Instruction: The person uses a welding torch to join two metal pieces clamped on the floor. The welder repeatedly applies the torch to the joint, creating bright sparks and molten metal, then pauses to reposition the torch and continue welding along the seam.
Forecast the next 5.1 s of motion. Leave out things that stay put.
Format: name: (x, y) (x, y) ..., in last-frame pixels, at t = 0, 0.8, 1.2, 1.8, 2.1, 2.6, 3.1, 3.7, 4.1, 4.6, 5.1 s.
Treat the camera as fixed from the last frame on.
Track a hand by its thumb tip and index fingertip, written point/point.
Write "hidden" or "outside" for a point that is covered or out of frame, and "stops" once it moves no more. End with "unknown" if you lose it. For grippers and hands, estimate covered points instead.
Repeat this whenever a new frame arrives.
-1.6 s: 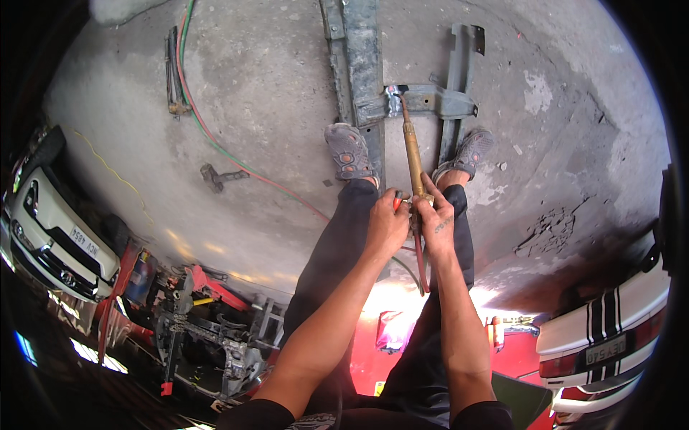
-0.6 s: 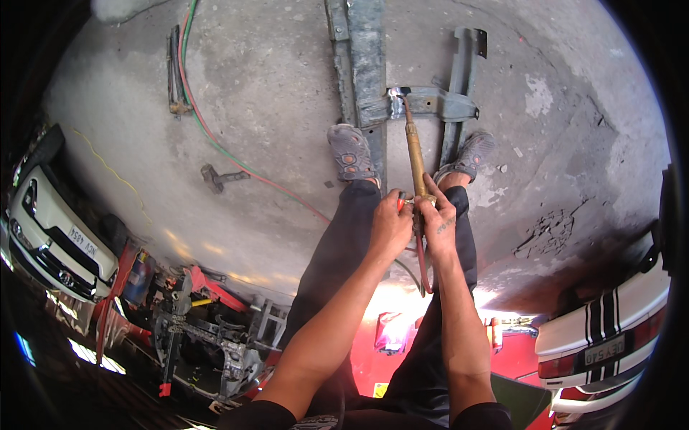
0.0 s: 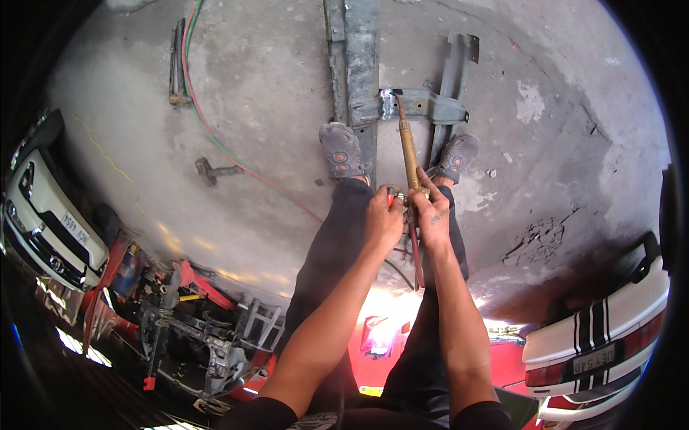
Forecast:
brass gas welding torch: (410, 164) (414, 163) (417, 186) (424, 182) (421, 189) (417, 167) (409, 156) stops
small red lighter: (391, 198) (306, 237) (313, 317) (296, 305) (315, 304) (313, 303) (368, 204) (377, 189) (384, 192) stops
left hand: (398, 199)/(399, 192) (317, 230)/(320, 222) (311, 316)/(313, 303) (303, 311)/(303, 300) (314, 308)/(315, 295) (318, 306)/(316, 294) (378, 200)/(381, 199) (386, 182)/(392, 192) (394, 182)/(400, 192) stops
right hand: (412, 192)/(417, 174) (418, 192)/(422, 171) (422, 222)/(427, 198) (427, 216)/(431, 190) (423, 224)/(429, 198) (422, 196)/(426, 175) (411, 177)/(417, 161) (404, 183)/(413, 171) (412, 185)/(421, 170) (413, 190)/(420, 175) (414, 191)/(419, 176)

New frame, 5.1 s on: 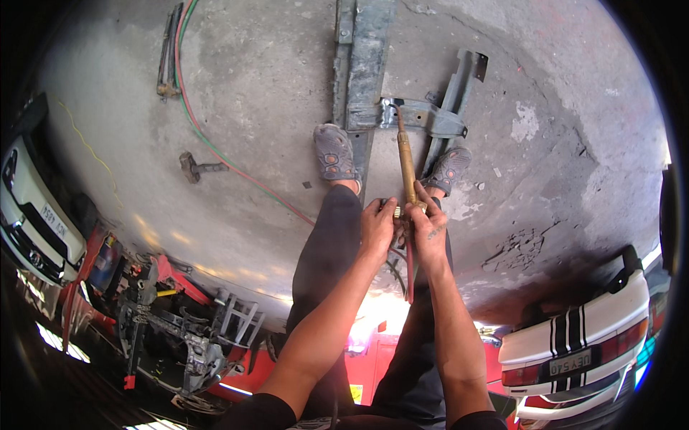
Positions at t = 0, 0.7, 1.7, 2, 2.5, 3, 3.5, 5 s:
brass gas welding torch: (408, 172) (408, 171) (408, 181) (403, 180) (403, 180) (404, 181) (402, 183) (401, 189)
left hand: (394, 198)/(398, 207) (394, 196)/(397, 206) (394, 207)/(395, 215) (391, 206)/(391, 215) (391, 207)/(391, 215) (392, 207)/(390, 216) (391, 208)/(386, 217) (391, 214)/(385, 219)
right hand: (412, 207)/(416, 190) (412, 205)/(417, 187) (410, 216)/(414, 197) (408, 216)/(412, 198) (406, 217)/(410, 199) (406, 216)/(411, 196) (405, 219)/(409, 200) (404, 224)/(409, 205)

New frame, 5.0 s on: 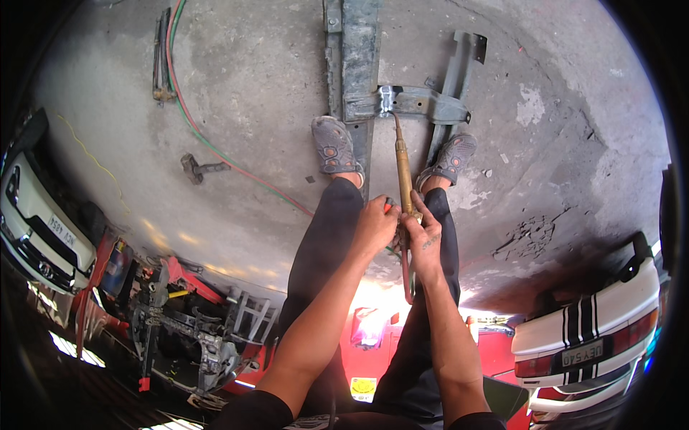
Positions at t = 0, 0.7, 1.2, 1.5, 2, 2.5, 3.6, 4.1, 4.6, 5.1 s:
brass gas welding torch: (404, 180) (404, 180) (403, 180) (402, 181) (402, 182) (403, 182) (405, 178) (405, 177) (407, 174) (415, 170)
small red lighter: (388, 205) (387, 205) (386, 206) (387, 206) (387, 206) (386, 204) (378, 185) (371, 177) (372, 175) (368, 193)
left hand: (394, 206)/(389, 211) (394, 207)/(389, 212) (393, 207)/(388, 212) (392, 207)/(387, 212) (391, 208)/(387, 212) (391, 207)/(385, 210) (384, 183)/(377, 182) (379, 177)/(371, 172) (381, 173)/(376, 172) (378, 188)/(376, 189)
right hand: (408, 216)/(413, 196) (407, 217)/(411, 197) (406, 217)/(410, 196) (405, 218)/(409, 198) (404, 218)/(410, 198) (405, 219)/(410, 198) (407, 214)/(413, 193) (405, 212)/(412, 190) (409, 209)/(415, 186) (419, 202)/(421, 178)

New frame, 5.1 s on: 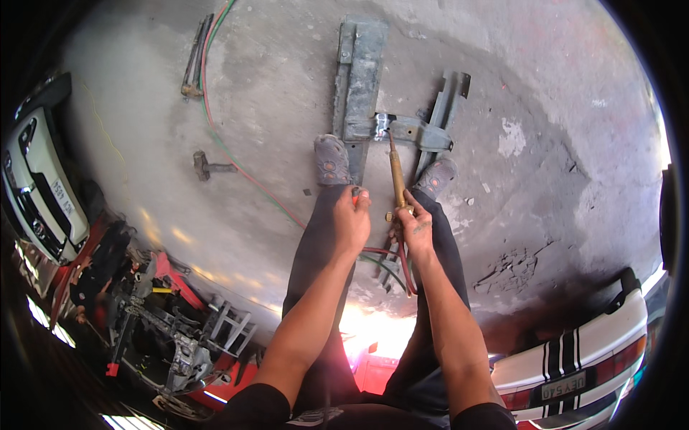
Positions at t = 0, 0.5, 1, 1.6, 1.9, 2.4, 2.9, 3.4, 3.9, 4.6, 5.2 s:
brass gas welding torch: (398, 184) (399, 189) (404, 193) (405, 192) (396, 181) (394, 183) (398, 196) (411, 185) (409, 209) (421, 218) (439, 227)
small red lighter: (355, 197) (298, 296) (283, 355) (283, 321) (279, 276) (244, 244) (279, 277) (200, 191) (270, 298) (274, 346) (277, 354)
left hand: (363, 193)/(363, 195) (307, 291)/(307, 284) (289, 350)/(291, 343) (294, 316)/(294, 310) (286, 275)/(286, 269) (255, 230)/(257, 226) (284, 277)/(285, 272) (221, 198)/(223, 201) (273, 296)/(275, 294) (281, 345)/(285, 342) (286, 355)/(285, 346)
right hand: (399, 211)/(404, 192) (400, 215)/(404, 195) (403, 220)/(407, 198) (403, 218)/(407, 198) (392, 208)/(400, 189) (392, 213)/(401, 193) (394, 227)/(403, 205) (403, 227)/(415, 205) (406, 246)/(416, 221) (418, 255)/(426, 227) (433, 264)/(441, 233)

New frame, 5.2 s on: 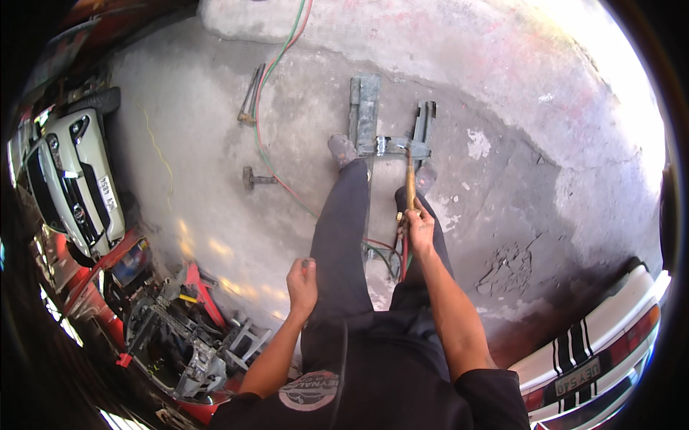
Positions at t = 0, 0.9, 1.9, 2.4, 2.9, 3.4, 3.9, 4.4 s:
brass gas welding torch: (410, 191) (404, 187) (372, 175) (362, 170) (345, 175) (325, 168) (370, 164) (393, 166)
small red lighter: (306, 264) (294, 256) (271, 237) (266, 228) (266, 215) (261, 222) (275, 252) (323, 240)
left hand: (312, 262)/(312, 262) (300, 255)/(300, 255) (277, 236)/(279, 240) (272, 226)/(274, 232) (271, 216)/(272, 221) (268, 220)/(270, 224) (280, 248)/(283, 251) (325, 236)/(325, 240)
right hand: (408, 213)/(415, 199) (399, 212)/(408, 197) (366, 204)/(380, 188) (355, 204)/(372, 186) (333, 210)/(350, 191) (319, 204)/(336, 183) (368, 191)/(378, 173) (393, 179)/(397, 173)

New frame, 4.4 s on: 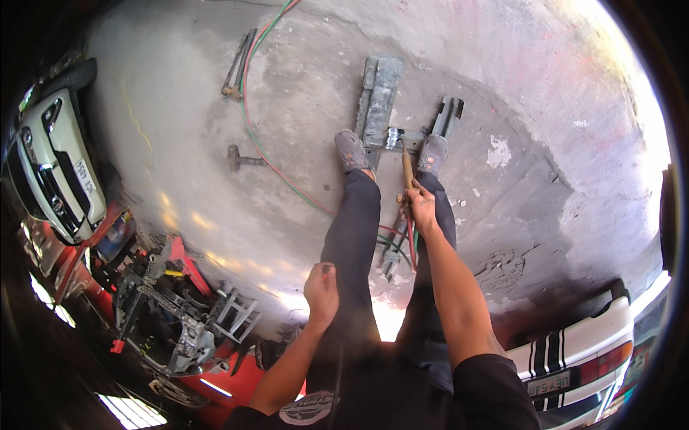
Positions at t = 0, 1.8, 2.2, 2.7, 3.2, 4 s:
brass gas welding torch: (408, 174) (446, 184) (440, 145) (450, 178) (450, 195) (436, 157)
small red lighter: (325, 270) (246, 327) (223, 274) (277, 300) (268, 330) (209, 245)
left hand: (328, 267)/(328, 268) (253, 320)/(258, 319) (227, 264)/(232, 267) (283, 296)/(288, 298) (275, 326)/(281, 326) (230, 255)/(236, 258)
right hand: (407, 192)/(411, 181) (442, 217)/(447, 194) (436, 180)/(437, 157) (447, 211)/(453, 189) (448, 229)/(453, 205) (464, 198)/(465, 173)

